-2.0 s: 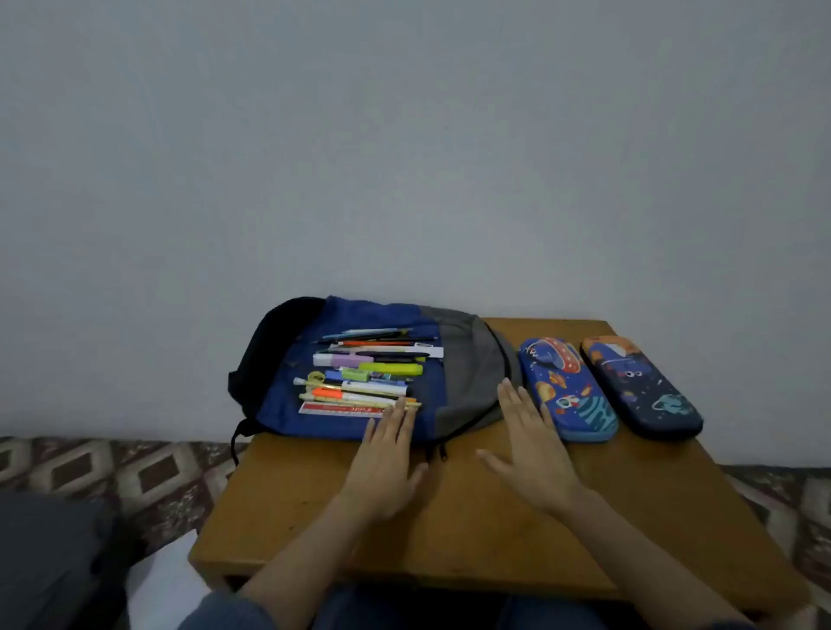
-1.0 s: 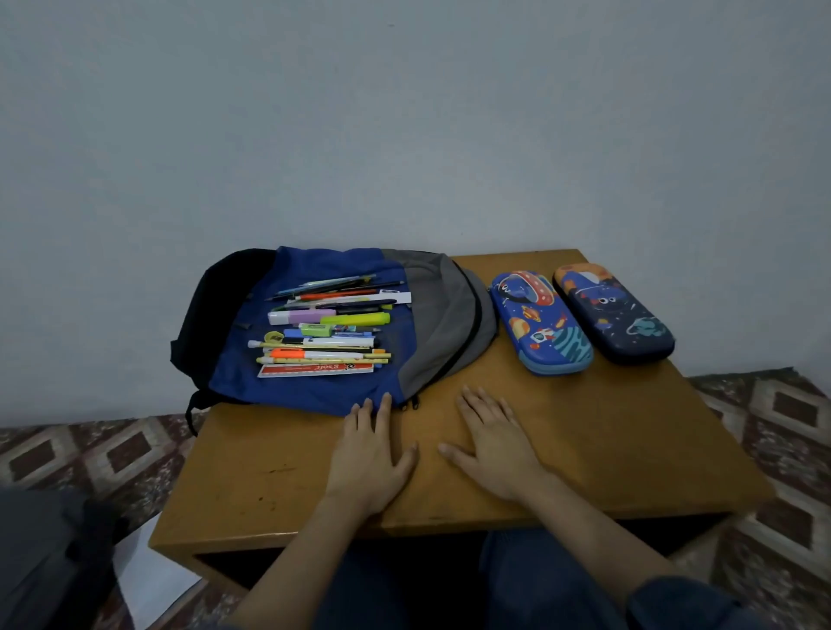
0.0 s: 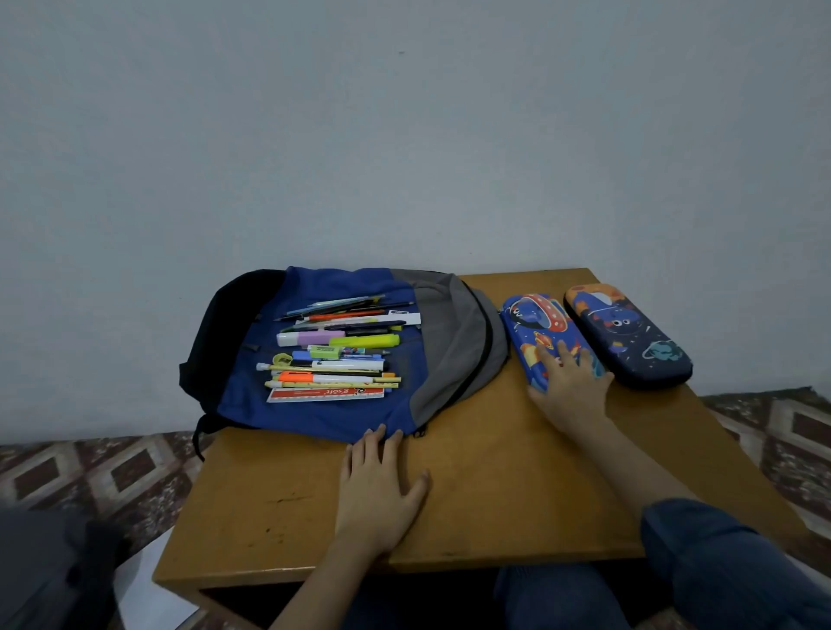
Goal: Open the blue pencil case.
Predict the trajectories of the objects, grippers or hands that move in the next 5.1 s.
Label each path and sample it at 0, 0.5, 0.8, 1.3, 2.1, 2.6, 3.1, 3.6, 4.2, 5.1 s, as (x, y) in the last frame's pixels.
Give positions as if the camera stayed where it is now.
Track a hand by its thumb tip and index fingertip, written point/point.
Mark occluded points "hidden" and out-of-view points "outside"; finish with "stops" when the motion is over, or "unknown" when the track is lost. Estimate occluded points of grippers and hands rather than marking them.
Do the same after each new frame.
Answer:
blue space-themed pencil case: (552, 340) (557, 385) (557, 392) (538, 406) (473, 439) (491, 381) (515, 376) (451, 455) (484, 412) (509, 373)
left hand: (428, 459)/(399, 417) (428, 461)/(398, 418) (428, 460)/(398, 417) (426, 460)/(397, 417) (388, 384)/(400, 402) (457, 407)/(447, 400) (416, 405)/(419, 407) (386, 380)/(386, 381) (352, 380)/(351, 395) (425, 416)/(426, 417)
right hand: (525, 381)/(542, 338) (516, 425)/(539, 387) (542, 390)/(576, 369) (524, 407)/(542, 407) (541, 363)/(491, 408) (478, 366)/(480, 360) (516, 355)/(521, 359) (464, 418)/(441, 410) (573, 374)/(509, 399) (501, 360)/(500, 366)

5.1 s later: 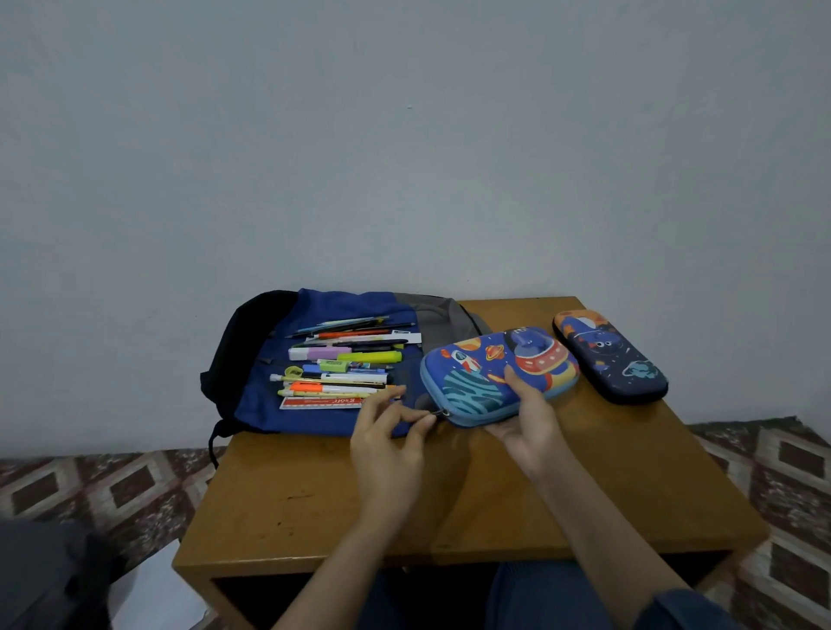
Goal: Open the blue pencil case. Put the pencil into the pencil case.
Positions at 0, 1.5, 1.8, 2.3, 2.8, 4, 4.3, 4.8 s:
blue space-themed pencil case: (499, 375) (472, 423) (461, 444) (441, 448) (426, 412) (472, 459) stops
blue and gray backpack: (353, 361) (353, 361) (353, 361) (353, 357) (346, 341) stops
left hand: (426, 415)/(427, 415) (463, 423)/(417, 386) (383, 432)/(380, 416) (357, 436)/(352, 413) (356, 404)/(360, 393) (393, 448)/(388, 410) (393, 447)/(390, 422) (396, 454)/(388, 419)
right hand: (493, 369)/(493, 377) (501, 402)/(490, 409) (530, 422)/(514, 426) (499, 433)/(498, 405) (486, 406)/(493, 379) (539, 439)/(537, 415) (482, 426)/(483, 408) (411, 520)/(407, 458)

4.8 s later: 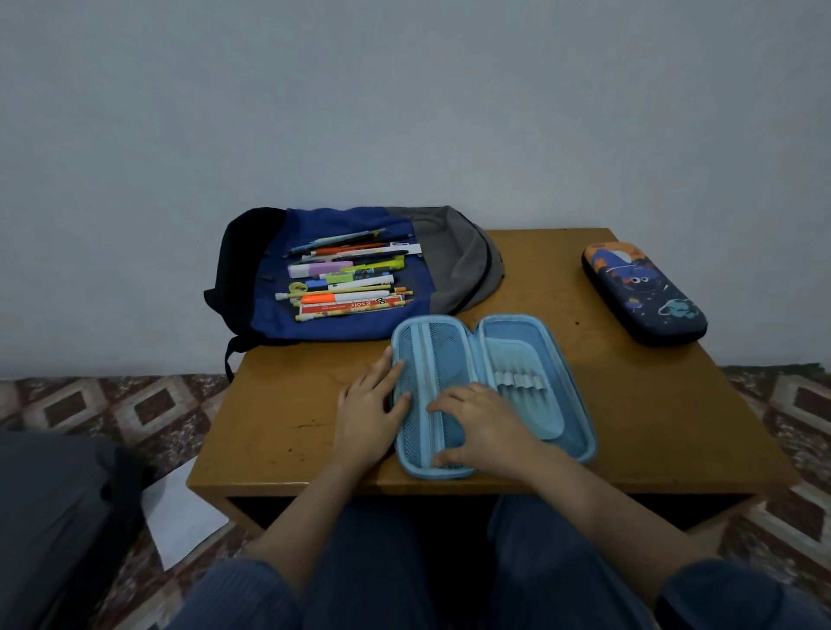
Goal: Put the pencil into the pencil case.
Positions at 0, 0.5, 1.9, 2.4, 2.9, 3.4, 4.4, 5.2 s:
left hand: (409, 388)/(401, 352) (405, 386)/(400, 353) (404, 386)/(402, 357) (406, 386)/(403, 357) (405, 386)/(404, 358) (405, 383)/(404, 356) (451, 400)/(440, 398) (388, 338)/(396, 345)
right hand: (424, 452)/(421, 392) (419, 419)/(430, 387) (421, 361)/(434, 358) (417, 330)/(430, 326) (432, 343)/(438, 333) (417, 327)/(433, 335) (475, 383)/(483, 358) (465, 376)/(478, 330)

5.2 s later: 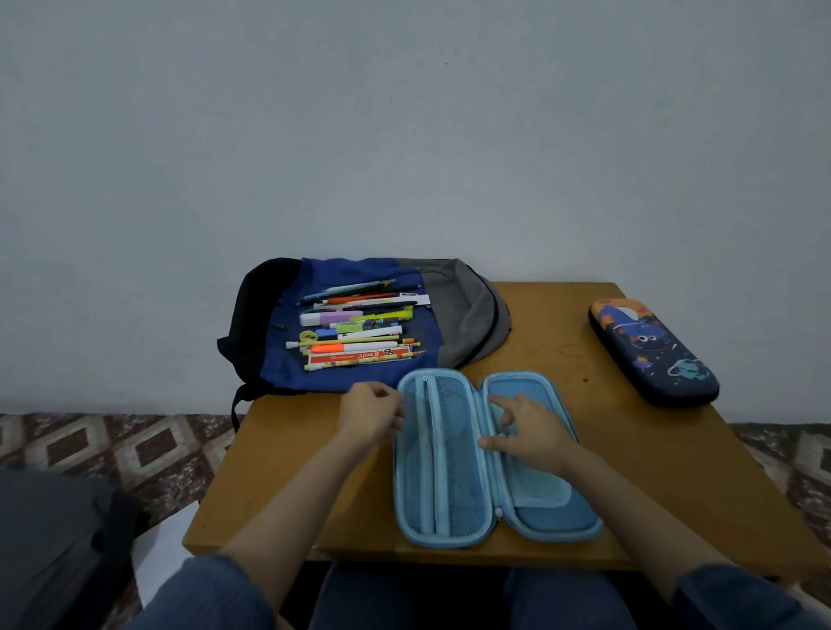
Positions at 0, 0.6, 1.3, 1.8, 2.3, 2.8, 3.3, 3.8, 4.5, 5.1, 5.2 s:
yellow patterned pencil with pale cap: (364, 361) (363, 363) (354, 377) (366, 372) (351, 344) (386, 420) (444, 455) (447, 455) (468, 455) stops
left hand: (395, 392)/(403, 399) (323, 372)/(314, 360) (321, 378)/(314, 371) (329, 398)/(326, 389) (289, 305)/(295, 306) (349, 373)/(352, 375) (428, 393)/(416, 402) (451, 435)/(442, 444) (450, 427)/(436, 400) (325, 349)/(322, 340) (312, 353)/(307, 334)
right hand: (472, 434)/(485, 385) (472, 432)/(483, 384) (473, 432)/(484, 384) (475, 435)/(484, 390) (475, 434)/(485, 392) (474, 434)/(485, 391) (475, 433)/(485, 390) (474, 432)/(485, 389) (485, 425)/(484, 392) (488, 416)/(484, 394) (488, 414)/(483, 392)

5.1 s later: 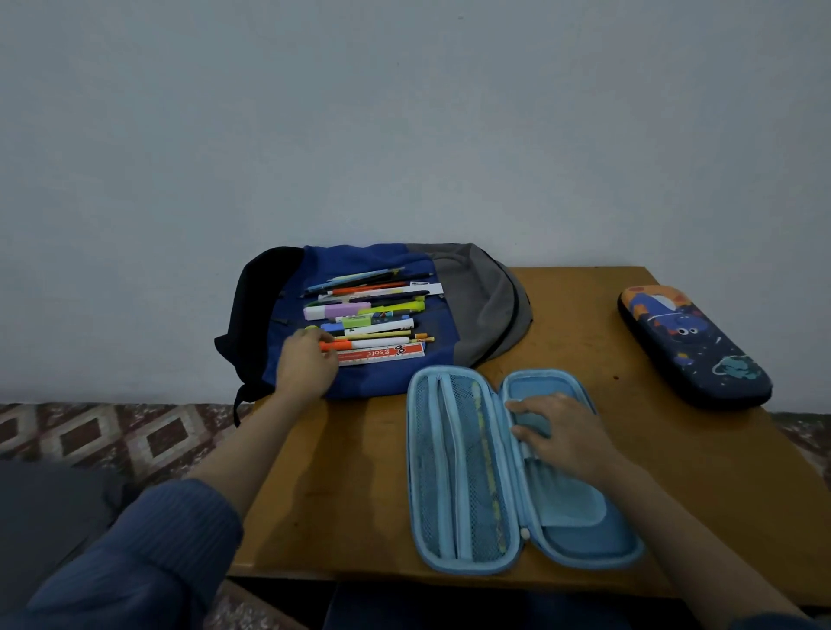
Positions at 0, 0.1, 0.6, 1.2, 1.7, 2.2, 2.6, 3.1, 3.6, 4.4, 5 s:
yellow patterned pencil with pink cap: (355, 338) (354, 336) (351, 341) (340, 331) (393, 407) (445, 475) (468, 475) (483, 472) stops
left hand: (330, 346)/(326, 336) (317, 350)/(311, 329) (308, 344)/(300, 337) (316, 294)/(315, 299) (360, 356)/(343, 327) (430, 409)/(401, 386) (482, 460)/(462, 466) (474, 451)/(463, 435) (377, 365)/(381, 364) (319, 354)/(314, 338) (314, 351)/(311, 348)

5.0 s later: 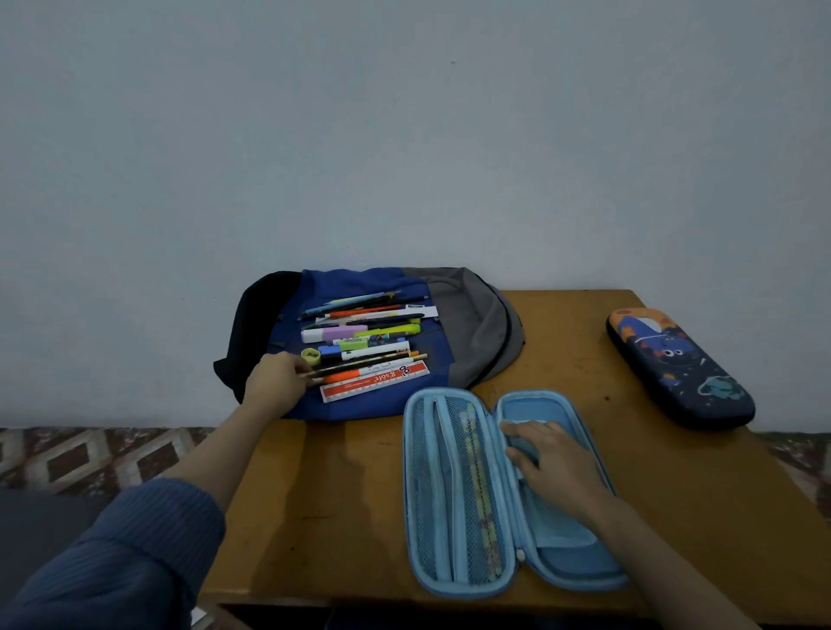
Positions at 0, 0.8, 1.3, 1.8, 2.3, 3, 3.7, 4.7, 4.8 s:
yellow pencil with pink cap: (351, 365) (358, 367) (427, 448) (448, 492) (454, 496) (469, 495) stops
black pencil with gold tip: (364, 362) (364, 362) (364, 362) (364, 362) (364, 362) (364, 362) (365, 361) (351, 345) (358, 351)
left hand: (312, 373)/(308, 370) (325, 311)/(308, 300) (396, 390)/(386, 379) (430, 438)/(423, 411) (469, 470)/(454, 475) (454, 457)/(448, 440) (320, 373)/(309, 351) (318, 320)/(319, 319) (315, 316)/(312, 309)

